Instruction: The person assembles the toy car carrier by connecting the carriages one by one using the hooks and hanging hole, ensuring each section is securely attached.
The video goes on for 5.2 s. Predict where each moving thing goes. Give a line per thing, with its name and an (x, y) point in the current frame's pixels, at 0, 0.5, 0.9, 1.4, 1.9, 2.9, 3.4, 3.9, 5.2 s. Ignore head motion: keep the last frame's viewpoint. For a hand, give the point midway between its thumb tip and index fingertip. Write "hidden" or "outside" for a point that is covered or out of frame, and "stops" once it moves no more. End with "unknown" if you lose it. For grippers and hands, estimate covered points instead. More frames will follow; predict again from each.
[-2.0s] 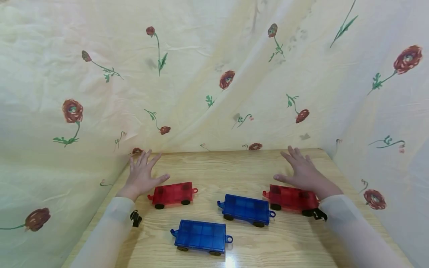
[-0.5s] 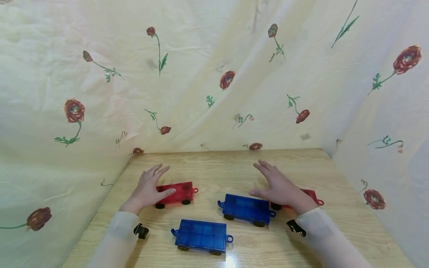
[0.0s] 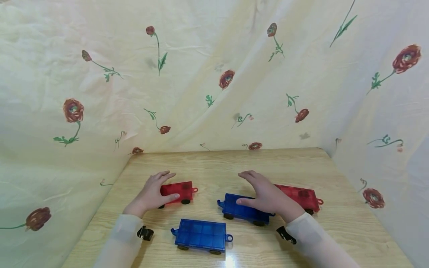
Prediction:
red toy carriage: (173, 193) (173, 193) (173, 193) (173, 193) (172, 193) (171, 194) (167, 193) (163, 193) (160, 193)
blue toy carriage: (201, 235) (201, 235) (201, 235) (201, 235) (201, 235) (202, 234) (202, 230) (203, 219) (206, 204)
blue toy carriage: (246, 208) (246, 208) (246, 208) (246, 208) (246, 208) (246, 208) (246, 208) (248, 204) (251, 200)
left hand: (184, 184) (185, 188) (186, 191) (186, 194) (186, 194) (185, 195) (180, 194) (176, 193) (173, 194)
right hand: (244, 187) (232, 198) (224, 207) (212, 224) (214, 236) (215, 240) (215, 234) (214, 223) (217, 207)

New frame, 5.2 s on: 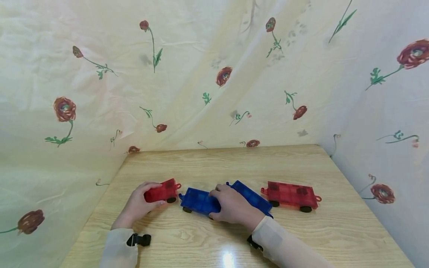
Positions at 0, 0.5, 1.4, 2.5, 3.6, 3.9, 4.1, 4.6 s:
red toy carriage: (157, 193) (159, 195) (160, 196) (160, 198) (161, 203) (161, 203) (160, 203) (155, 203)
left hand: (171, 194) (174, 196) (174, 197) (173, 199) (174, 205) (174, 204) (173, 204) (168, 202)
right hand: (215, 207) (215, 207) (216, 206) (218, 205) (221, 204) (221, 204) (221, 204) (236, 193)

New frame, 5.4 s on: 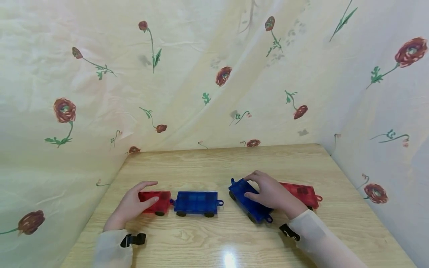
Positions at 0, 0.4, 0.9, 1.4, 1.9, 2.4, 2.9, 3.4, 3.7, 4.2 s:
red toy carriage: (150, 203) (150, 203) (150, 203) (150, 203) (148, 202) (146, 203) (143, 203) (140, 203) (138, 203) (135, 203)
blue toy carriage: (196, 203) (196, 203) (196, 203) (196, 203) (195, 203) (193, 203) (190, 203) (187, 203) (185, 202) (181, 201)
blue toy carriage: (251, 200) (251, 201) (251, 200) (250, 201) (248, 201) (247, 202) (246, 202) (244, 202) stops
left hand: (165, 190) (182, 185) (201, 190) (213, 199) (214, 204) (211, 205) (208, 205) (206, 205) (203, 204) (200, 203)
right hand: (251, 188) (249, 191) (249, 192) (248, 192) (246, 194) (245, 196) (243, 199) (242, 200) stops

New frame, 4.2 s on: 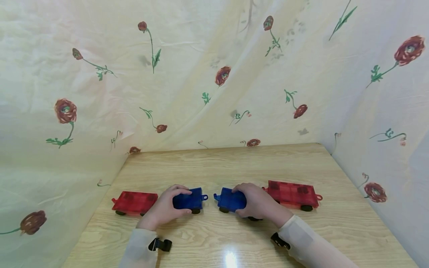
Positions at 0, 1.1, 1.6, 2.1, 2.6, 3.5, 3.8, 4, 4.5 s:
blue toy carriage: (241, 203) (237, 205) (237, 206) (237, 206) (238, 205) (237, 205) (237, 206) (236, 206) (232, 206)
right hand: (240, 203) (236, 206) (236, 207) (236, 207) (237, 207) (236, 207) (236, 207) (237, 207) (253, 200)

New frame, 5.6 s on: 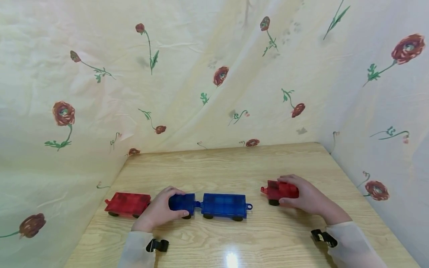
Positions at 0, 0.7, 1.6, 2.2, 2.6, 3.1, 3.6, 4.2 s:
blue toy carriage: (225, 205) (222, 205) (222, 205) (222, 205) (222, 206) (219, 206) (217, 204) (215, 204)
red toy carriage: (291, 193) (291, 193) (288, 194) (284, 196) (283, 197) (279, 198) (275, 201) (269, 206)
left hand: (195, 203) (192, 201) (208, 199) (230, 203) (235, 207) (233, 207) (230, 206) (229, 206)
right hand: (285, 190) (286, 192) (282, 193) (278, 195) (277, 195) (274, 198) (272, 200) (266, 205)

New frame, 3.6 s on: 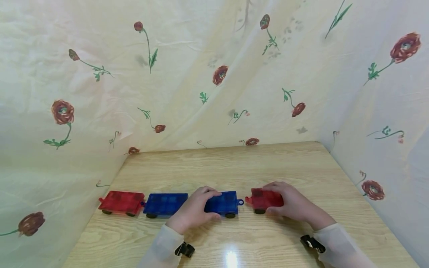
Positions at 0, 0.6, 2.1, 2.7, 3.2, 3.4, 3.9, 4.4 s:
red toy carriage: (122, 203) (121, 203) (121, 203) (120, 203) (121, 203) (121, 203) (127, 203) (133, 204)
blue toy carriage: (166, 204) (164, 204) (164, 204) (163, 205) (164, 205) (165, 204) (171, 204) (179, 203)
blue toy carriage: (216, 203) (215, 203) (215, 204) (214, 204) (215, 204) (216, 204) (223, 203) (231, 202)
red toy carriage: (274, 200) (268, 205) (267, 205) (268, 204) (268, 204) (268, 203) (274, 202) (283, 201)
left hand: (229, 205) (228, 205) (227, 205) (227, 205) (227, 206) (227, 205) (210, 203) (185, 203)
right hand: (271, 200) (265, 205) (263, 205) (265, 205) (265, 204) (265, 203) (271, 202) (279, 201)

